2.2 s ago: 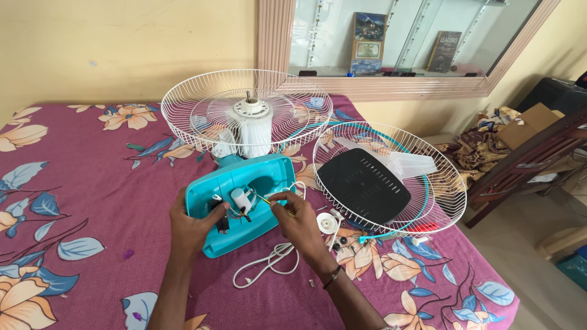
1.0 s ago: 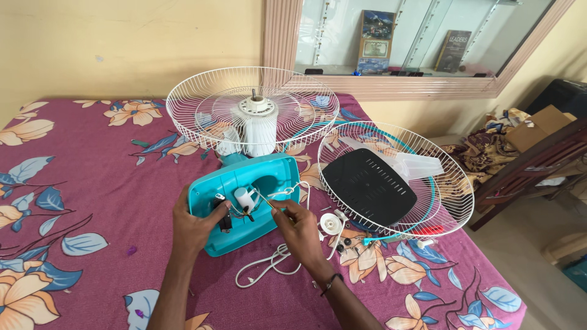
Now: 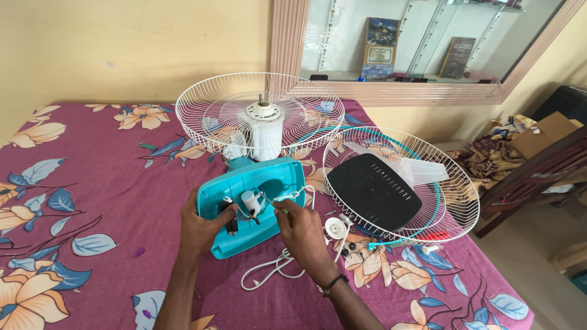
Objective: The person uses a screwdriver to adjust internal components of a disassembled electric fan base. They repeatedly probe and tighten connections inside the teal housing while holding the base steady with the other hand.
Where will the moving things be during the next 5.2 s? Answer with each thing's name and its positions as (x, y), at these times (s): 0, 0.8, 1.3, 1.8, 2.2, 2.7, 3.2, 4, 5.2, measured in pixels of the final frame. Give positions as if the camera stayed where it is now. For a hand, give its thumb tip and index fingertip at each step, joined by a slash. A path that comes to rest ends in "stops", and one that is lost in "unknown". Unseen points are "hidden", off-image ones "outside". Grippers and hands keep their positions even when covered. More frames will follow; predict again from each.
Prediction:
right hand: (279, 212)/(276, 204) (286, 215)/(274, 204) (282, 221)/(276, 200) (288, 216)/(287, 212) (286, 219)/(285, 215) (281, 221)/(280, 208) (283, 219)/(284, 205) (284, 219)/(285, 212) (288, 219)/(290, 211)

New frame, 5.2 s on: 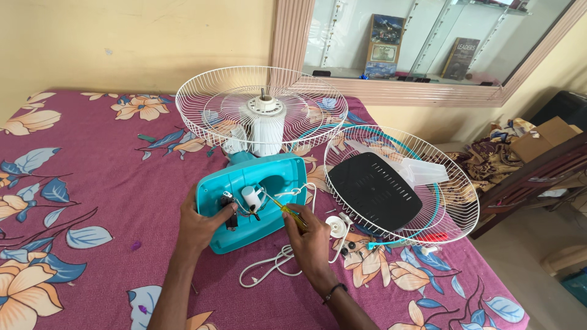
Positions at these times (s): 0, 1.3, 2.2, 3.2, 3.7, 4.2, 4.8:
right hand: (287, 217)/(290, 208) (281, 217)/(281, 206) (281, 218)/(282, 208) (288, 219)/(277, 202) (279, 210)/(277, 200) (289, 217)/(273, 203) (280, 218)/(279, 203)

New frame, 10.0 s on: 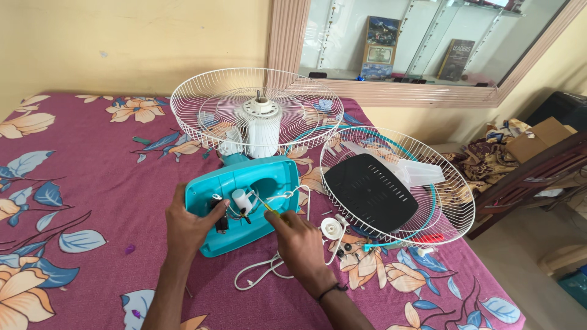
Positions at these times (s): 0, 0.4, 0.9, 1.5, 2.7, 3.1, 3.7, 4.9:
yellow-handled screwdriver: (271, 211) (277, 213) (273, 215) (269, 222) (265, 204) (277, 209) (274, 216) (276, 209)
right hand: (279, 224)/(268, 213) (282, 214)/(274, 212) (281, 216)/(273, 217) (275, 219)/(258, 221) (272, 223)/(268, 203) (289, 222)/(268, 202) (280, 221)/(275, 221) (281, 220)/(276, 204)

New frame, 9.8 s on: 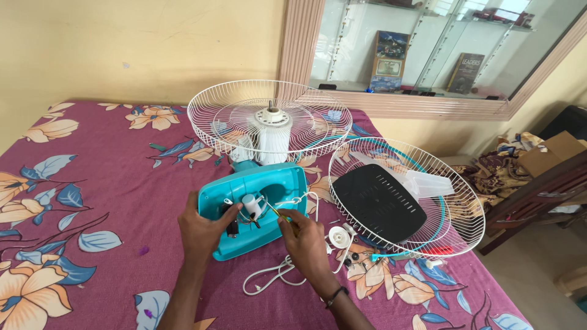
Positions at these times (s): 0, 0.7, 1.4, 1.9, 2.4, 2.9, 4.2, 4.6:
right hand: (281, 219)/(280, 212) (287, 224)/(277, 211) (289, 221)/(276, 221) (287, 222)/(272, 222) (289, 220)/(271, 221) (287, 221)/(273, 223) (294, 219)/(281, 221) (294, 218)/(281, 221)

